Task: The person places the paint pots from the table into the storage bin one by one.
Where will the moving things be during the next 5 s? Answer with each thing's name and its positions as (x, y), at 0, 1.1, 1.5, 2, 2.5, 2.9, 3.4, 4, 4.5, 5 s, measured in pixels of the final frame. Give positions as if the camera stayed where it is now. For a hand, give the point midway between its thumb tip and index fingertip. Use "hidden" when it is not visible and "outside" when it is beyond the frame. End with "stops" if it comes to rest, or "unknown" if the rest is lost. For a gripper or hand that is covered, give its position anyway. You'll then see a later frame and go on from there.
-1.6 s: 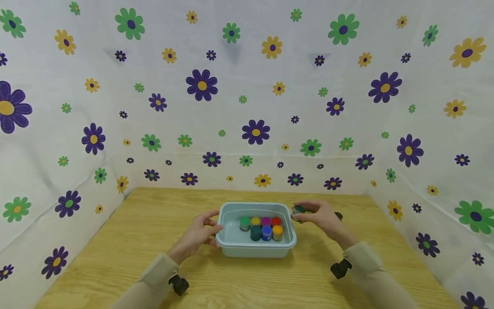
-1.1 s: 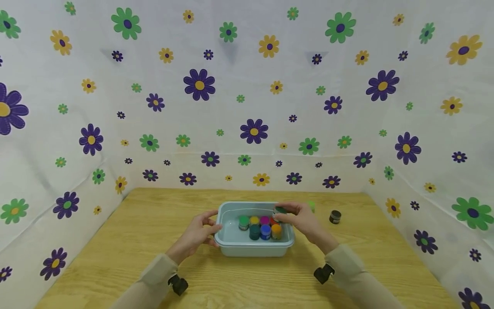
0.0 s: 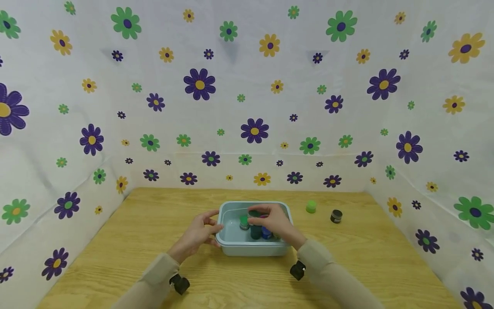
dark green paint pot: (254, 216) (246, 230) stops
right hand: (250, 213) (242, 226) (242, 228) (245, 224) (255, 215) (265, 209) (283, 204) (309, 202) (326, 201) (331, 206)

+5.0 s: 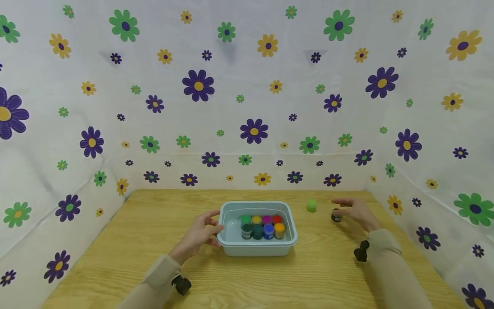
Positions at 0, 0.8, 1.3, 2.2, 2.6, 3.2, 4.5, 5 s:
black paint pot: (337, 215) (337, 216) (333, 213) (299, 210) (290, 208) (262, 209) (236, 213) (237, 219)
right hand: (331, 205) (332, 210) (327, 209) (297, 206) (286, 203) (259, 204) (233, 209) (235, 217)

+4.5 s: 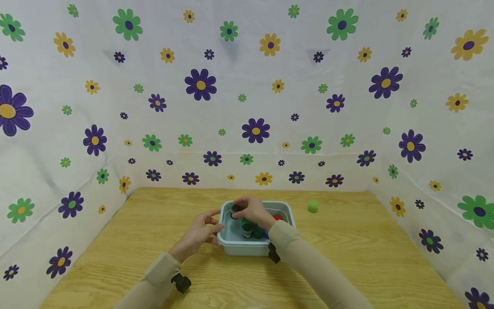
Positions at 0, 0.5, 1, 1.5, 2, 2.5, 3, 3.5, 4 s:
right hand: (234, 208) (235, 216) (235, 218) (236, 216) (244, 214) (252, 215) (268, 208) (285, 199) (303, 195)

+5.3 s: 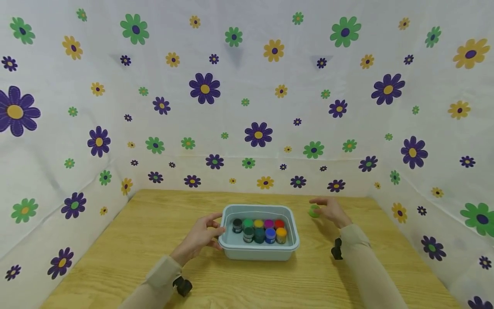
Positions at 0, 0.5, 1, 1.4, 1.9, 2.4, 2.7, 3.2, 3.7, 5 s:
lime green paint pot: (314, 211) (311, 216) (310, 218) (309, 214) (302, 208) (291, 205) (285, 205) (270, 210) (253, 219) (238, 234)
right hand: (311, 205) (308, 210) (307, 212) (306, 209) (299, 203) (288, 199) (282, 199) (268, 205) (250, 215) (237, 230)

